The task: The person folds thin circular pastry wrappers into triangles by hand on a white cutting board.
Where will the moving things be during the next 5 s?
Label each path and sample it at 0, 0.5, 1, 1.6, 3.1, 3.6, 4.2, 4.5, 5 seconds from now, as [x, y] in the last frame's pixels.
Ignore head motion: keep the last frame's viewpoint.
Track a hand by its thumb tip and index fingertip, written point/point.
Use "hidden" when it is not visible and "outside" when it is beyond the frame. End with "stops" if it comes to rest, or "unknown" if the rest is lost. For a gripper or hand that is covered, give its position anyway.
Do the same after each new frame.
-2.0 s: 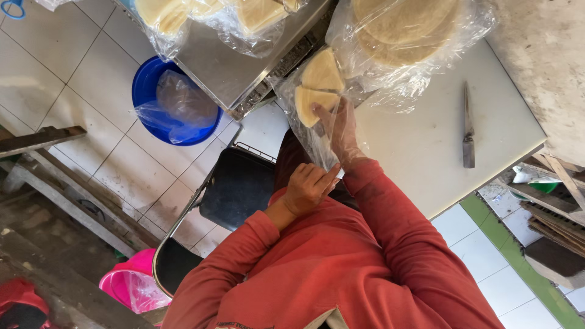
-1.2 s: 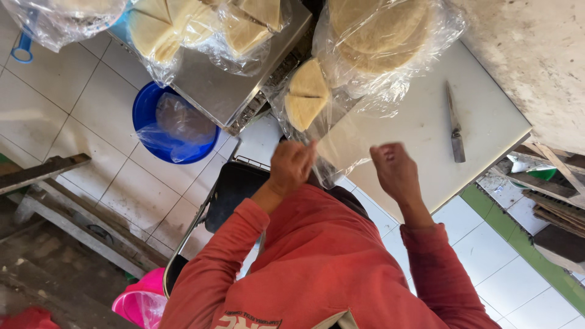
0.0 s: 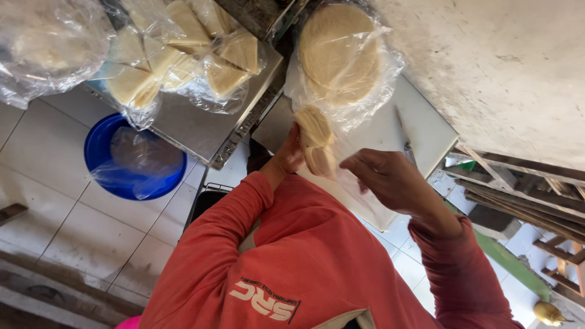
clear bag of triangular pastry wrappers: [316, 142] [353, 169] [355, 168] [304, 167] [182, 107] [188, 112] stops
clear plastic cover sheet: [346, 69] [346, 69] [346, 69] [346, 69] [346, 69] [346, 69] [351, 83] [335, 61] [328, 77]
left hand: [293, 122]/[320, 118] [333, 144]/[356, 146] [344, 147]/[352, 128] [275, 154]/[281, 135] [223, 107]/[208, 98] [318, 102]/[315, 84] [334, 88]/[337, 80] [309, 65]/[286, 47] [304, 86]/[295, 90]
right hand: [351, 164]/[345, 169] [456, 172]/[452, 173] [408, 195]/[433, 151] [356, 151]/[298, 151] [356, 158]/[351, 160] [343, 119]/[340, 119] [354, 88]/[356, 91] [345, 56]/[362, 42] [339, 44]/[347, 46]

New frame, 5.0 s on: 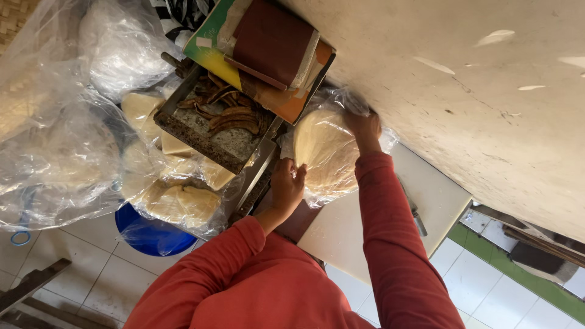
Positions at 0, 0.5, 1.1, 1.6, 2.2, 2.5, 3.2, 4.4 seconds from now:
clear plastic cover sheet: [334, 144] [338, 148] [341, 159] [341, 166] [327, 141] [323, 151] [380, 236] [382, 227]
thick stack of round pastry wrappers: hidden hidden hidden hidden [322, 138] [318, 157] [390, 238] [401, 244]
left hand: [305, 166]/[296, 170] [307, 162]/[297, 165] [344, 125]/[343, 107] [355, 113]/[343, 103] [303, 159]/[274, 141] [304, 167]/[295, 154] [362, 225]/[365, 213] [394, 287]/[393, 284]
right hand: [347, 107]/[356, 105] [327, 130]/[339, 110] [356, 121]/[358, 113] [362, 117]/[360, 117] [341, 143]/[360, 139] [346, 166]/[351, 169] [405, 303]/[421, 294] [404, 283]/[396, 275]

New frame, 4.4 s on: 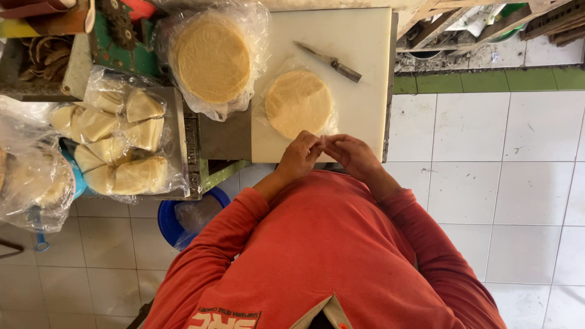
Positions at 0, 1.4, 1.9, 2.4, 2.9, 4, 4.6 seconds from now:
clear plastic cover sheet: [300, 108] [324, 128] [316, 129] [313, 131] [301, 113] [237, 78] [218, 84]
thick stack of round pastry wrappers: [298, 105] [313, 121] [306, 123] [301, 124] [309, 126] [331, 150] [299, 129]
left hand: [322, 148]/[320, 146] [317, 82]/[311, 75] [308, 84]/[305, 84] [300, 84]/[297, 85] [255, 71]/[254, 74] [247, 56]/[231, 34] [257, 184]/[261, 180]
right hand: [337, 141]/[329, 139] [327, 119]/[341, 110] [324, 121]/[339, 114] [321, 124]/[328, 125] [347, 154]/[359, 153] [360, 155]/[373, 153] [339, 163]/[340, 165]

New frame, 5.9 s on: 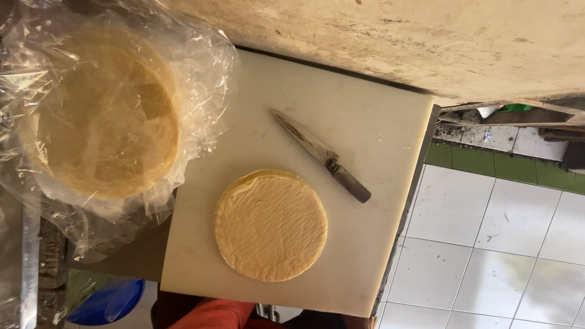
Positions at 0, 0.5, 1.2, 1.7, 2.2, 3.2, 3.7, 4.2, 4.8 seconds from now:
thick stack of round pastry wrappers: [271, 225] [271, 225] [271, 225] [294, 193] [285, 194] [349, 314] [352, 326] [214, 209] [214, 209]
thin stack of round pastry wrappers: hidden hidden hidden hidden hidden [285, 188] [216, 189] [99, 324] outside
left hand: [290, 281]/[286, 265] [294, 267]/[294, 254] [294, 291]/[302, 274] [280, 153]/[277, 135] [274, 148]/[265, 134] [316, 229]/[307, 216] [151, 189]/[166, 179] outside outside/[241, 327]
right hand: [342, 297]/[368, 284] [349, 276]/[373, 266] [335, 244]/[358, 234] [336, 260]/[356, 252] [342, 260]/[358, 255] [367, 326]/[370, 291] [377, 322]/[382, 281] [270, 245]/[293, 225] outside

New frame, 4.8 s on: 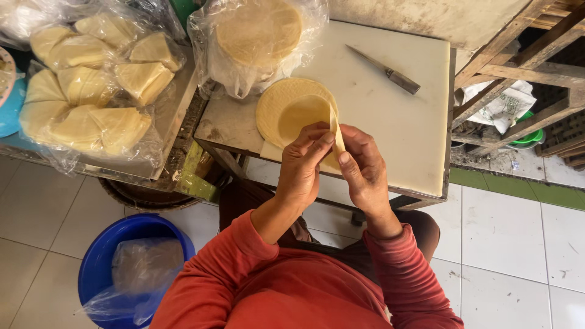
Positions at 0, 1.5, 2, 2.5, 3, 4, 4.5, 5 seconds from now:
thin stack of round pastry wrappers: [335, 133] [308, 237] [307, 228] [308, 199] [303, 170] [289, 145] [261, 145] [309, 123]
single pale round pastry wrapper: hidden hidden hidden hidden hidden [347, 138] [377, 138] [390, 145]
left hand: [326, 138]/[332, 133] [298, 222]/[305, 215] [296, 227]/[303, 211] [310, 211]/[308, 202] [304, 176]/[306, 165] [250, 124]/[259, 125] [225, 115]/[233, 114] [315, 92]/[318, 97]
right hand: [343, 154]/[343, 127] [315, 263]/[314, 258] [312, 247]/[315, 244] [319, 211]/[326, 199] [317, 159]/[326, 159] [373, 111]/[379, 116] [410, 114]/[418, 116] [364, 134]/[366, 118]

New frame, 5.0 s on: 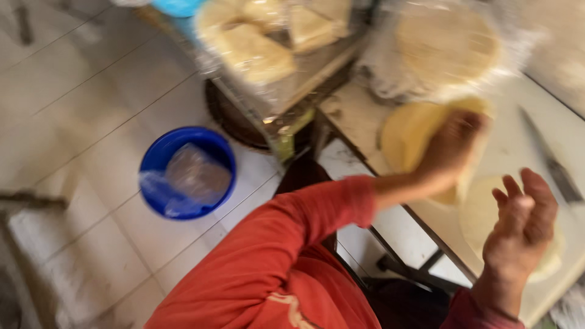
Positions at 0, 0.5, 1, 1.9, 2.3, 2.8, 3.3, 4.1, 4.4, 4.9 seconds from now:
thin stack of round pastry wrappers: [452, 146] [459, 160] [465, 169] [461, 172] [459, 176] [460, 171] [457, 171] stops
left hand: [490, 122]/[483, 128] [501, 173]/[493, 168] [492, 182]/[496, 178] [480, 179]/[482, 176] [461, 183]/[460, 174] [451, 183]/[453, 185] [454, 187]/[459, 190] [458, 201]/[462, 192] [455, 202]/[461, 189] [454, 209]/[463, 190]
right hand: [523, 198]/[529, 182] [503, 195]/[502, 175] [505, 203]/[506, 195] [492, 200]/[488, 194] [484, 199]/[481, 195] [461, 198]/[467, 193] [461, 205]/[472, 200] [473, 209]/[471, 206] [467, 213]/[468, 205] [462, 209]/[466, 202]

